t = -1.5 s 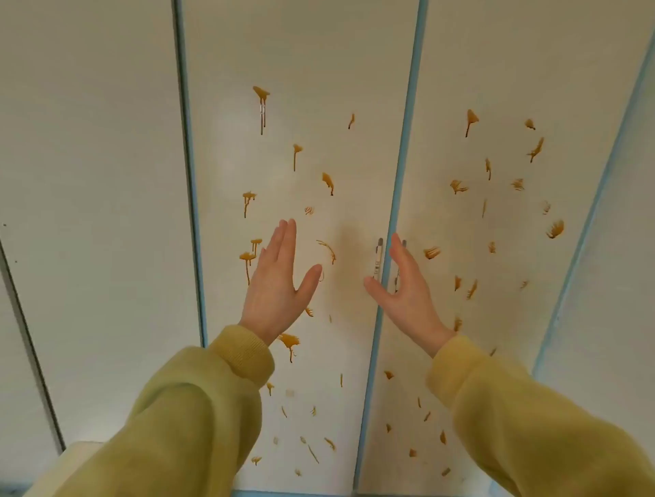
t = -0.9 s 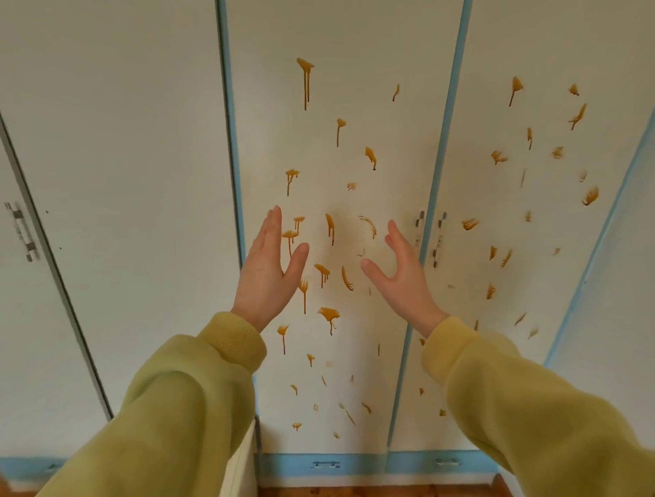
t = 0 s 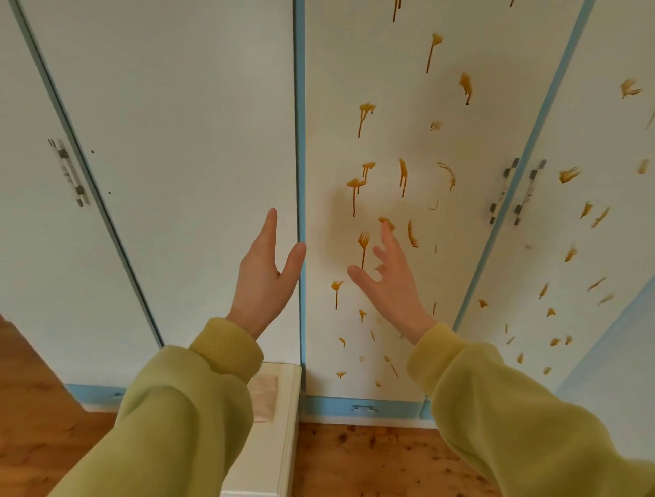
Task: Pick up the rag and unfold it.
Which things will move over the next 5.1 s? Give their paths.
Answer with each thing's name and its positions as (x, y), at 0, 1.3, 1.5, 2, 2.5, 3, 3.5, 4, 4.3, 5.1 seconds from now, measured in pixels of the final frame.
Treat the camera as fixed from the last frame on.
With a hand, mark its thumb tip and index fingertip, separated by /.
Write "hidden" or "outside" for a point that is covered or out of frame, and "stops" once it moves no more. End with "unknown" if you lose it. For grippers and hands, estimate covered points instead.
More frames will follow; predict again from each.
peach ribbed rag: (260, 397) (260, 397) (260, 397) (260, 397) (260, 397) (260, 397) (253, 401) (263, 365) (267, 328) (255, 233)
left hand: (301, 240)/(271, 202) (241, 250)/(228, 230) (236, 266)/(224, 247) (240, 322)/(232, 308) (235, 373)/(227, 361) (233, 394)/(223, 392) (242, 400)/(230, 399) (250, 359)/(248, 356) (254, 320)/(249, 314) (245, 213)/(234, 208)
right hand: (348, 264)/(382, 219) (296, 266)/(328, 237) (285, 283)/(316, 256) (276, 335)/(297, 312) (272, 376)/(287, 358) (270, 397)/(281, 387) (260, 402)/(279, 394) (273, 366)/(277, 358) (282, 326)/(288, 317) (252, 236)/(259, 222)

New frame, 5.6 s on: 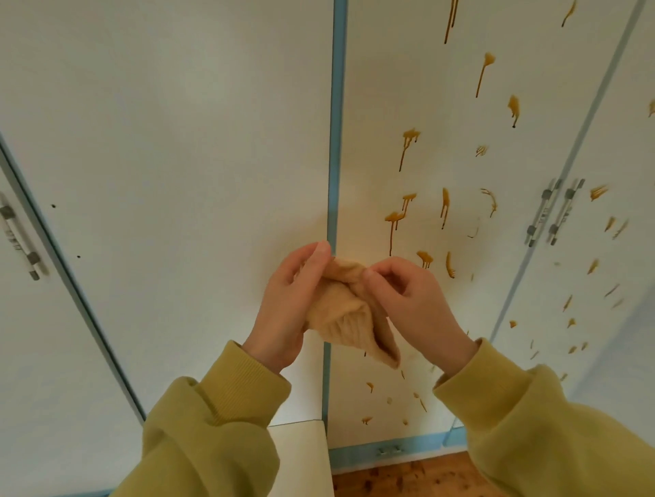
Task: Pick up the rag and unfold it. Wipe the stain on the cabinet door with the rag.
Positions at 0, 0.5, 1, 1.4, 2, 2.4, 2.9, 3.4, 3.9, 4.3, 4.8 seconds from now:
peach ribbed rag: (348, 309) (385, 273) (462, 231) (556, 215) (530, 194) (491, 172) (490, 137) (499, 28) (507, 2) (506, 4) (502, 3)
left hand: (330, 247)/(335, 242) (305, 269)/(311, 249) (362, 223)/(370, 217) (484, 206)/(457, 254) (479, 190)/(449, 216) (436, 152)/(412, 167) (426, 89)/(437, 99) outside outside outside outside
right hand: (363, 270)/(358, 280) (469, 222)/(460, 220) (555, 179)/(542, 170) (579, 137)/(589, 132) (579, 132)/(568, 129) (557, 122)/(555, 127) (573, 92)/(560, 100) outside outside outside outside

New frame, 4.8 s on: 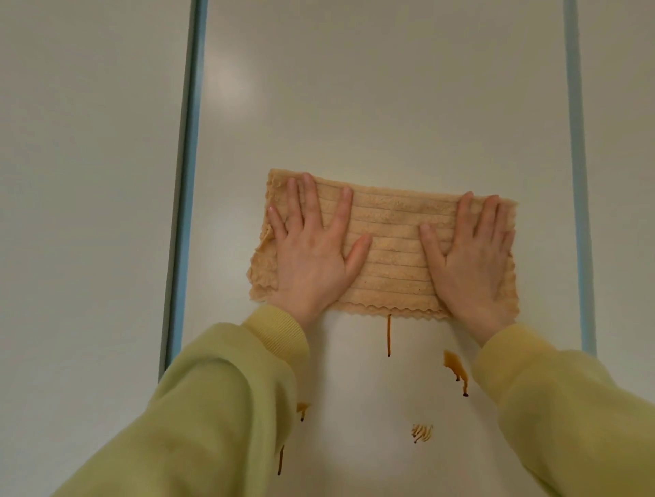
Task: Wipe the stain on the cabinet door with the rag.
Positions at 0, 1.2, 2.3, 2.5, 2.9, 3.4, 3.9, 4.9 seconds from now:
peach ribbed rag: (389, 250) (307, 257) (496, 295) (495, 305) (492, 361) (417, 396) (297, 397) (330, 458)
left hand: (367, 232)/(344, 185) (291, 229)/(259, 180) (483, 281)/(439, 231) (486, 291)/(443, 237) (485, 349)/(456, 287) (397, 377)/(382, 313) (283, 383)/(259, 320) (323, 437)/(273, 378)
right hand: (426, 226)/(471, 190) (336, 239)/(353, 199) (529, 273)/(551, 231) (526, 287)/(561, 251) (520, 338)/(562, 307) (443, 371)/(490, 339) (329, 357)/(369, 317) (346, 419)/(373, 367)

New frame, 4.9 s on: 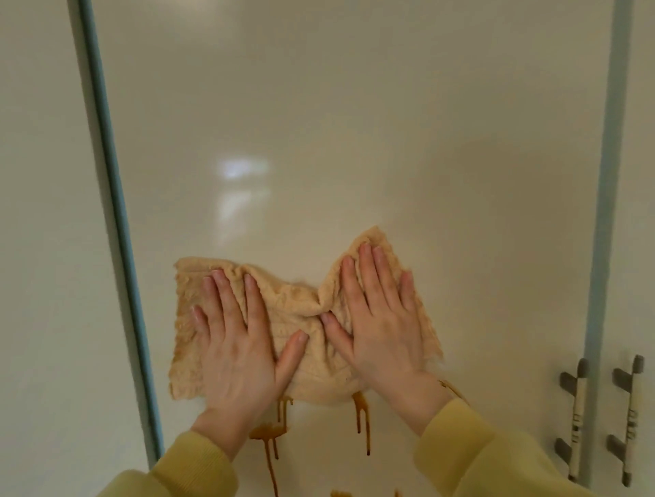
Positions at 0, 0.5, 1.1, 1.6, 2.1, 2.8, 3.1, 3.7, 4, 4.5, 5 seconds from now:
peach ribbed rag: (307, 338) (429, 328) (451, 351) (375, 400) (257, 401) (291, 437) (385, 447) (475, 466) (469, 480) (313, 468) (276, 477)
left hand: (300, 321)/(239, 266) (417, 317)/(358, 260) (427, 337)/(380, 279) (349, 395)/(308, 335) (232, 400)/(190, 341) (282, 430)/(221, 380) (366, 443)/(306, 395) (461, 460)/(436, 399) (447, 472)/(439, 408) (289, 467)/(250, 412) (257, 463)/(206, 409)
right hand: (325, 303)/(352, 251) (462, 296)/(511, 254) (488, 328)/(540, 290) (408, 372)/(450, 331) (280, 366)/(323, 319) (315, 409)/(336, 358) (401, 422)/(418, 374) (482, 437)/(503, 394) (486, 460)/(514, 417) (341, 440)/(385, 405) (299, 449)/(340, 398)

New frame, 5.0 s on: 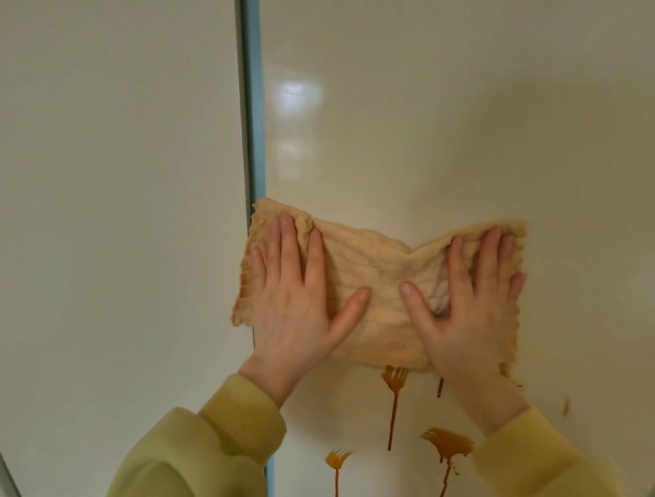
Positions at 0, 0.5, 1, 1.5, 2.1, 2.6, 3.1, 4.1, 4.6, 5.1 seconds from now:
peach ribbed rag: (381, 297) (389, 293) (463, 323) (542, 365) (521, 406) (406, 393) (362, 428) (486, 480) outside outside
left hand: (362, 281)/(307, 225) (374, 259)/(320, 207) (445, 299)/(390, 250) (530, 346)/(491, 297) (519, 388)/(516, 336) (394, 381)/(370, 334) (342, 415)/(297, 378) (472, 466)/(428, 426) (524, 496)/(504, 455) outside/(486, 489)
right hand: (412, 271)/(460, 231) (418, 270)/(446, 220) (501, 305)/(541, 255) (585, 367)/(638, 317) (553, 421)/(619, 395) (433, 407)/(488, 366) (378, 443)/(408, 378) (507, 475)/(542, 433) outside outside

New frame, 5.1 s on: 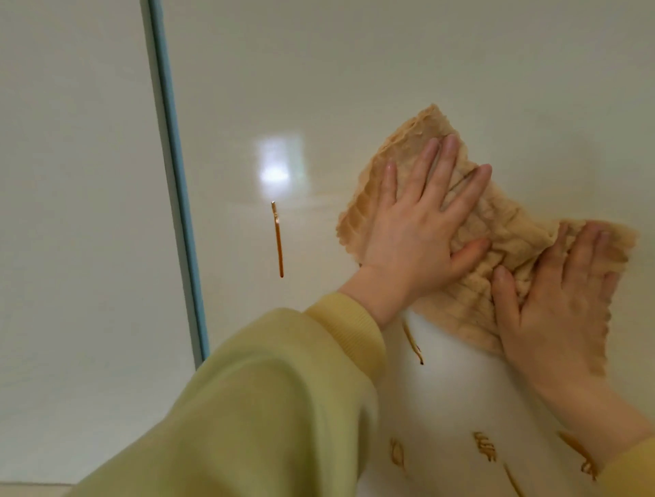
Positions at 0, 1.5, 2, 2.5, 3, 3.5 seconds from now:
peach ribbed rag: (491, 261) (383, 375) (490, 371) (562, 365) (572, 432) (429, 428)
left hand: (481, 236)/(476, 165) (364, 354)/(305, 312) (471, 350)/(426, 289) (549, 348)/(514, 274) (556, 425)/(566, 360) (422, 435)/(424, 377)
right hand: (499, 265)/(570, 225) (409, 360)/(408, 301) (513, 363)/(527, 301) (583, 369)/(612, 306) (578, 457)/(610, 399) (433, 446)/(453, 394)

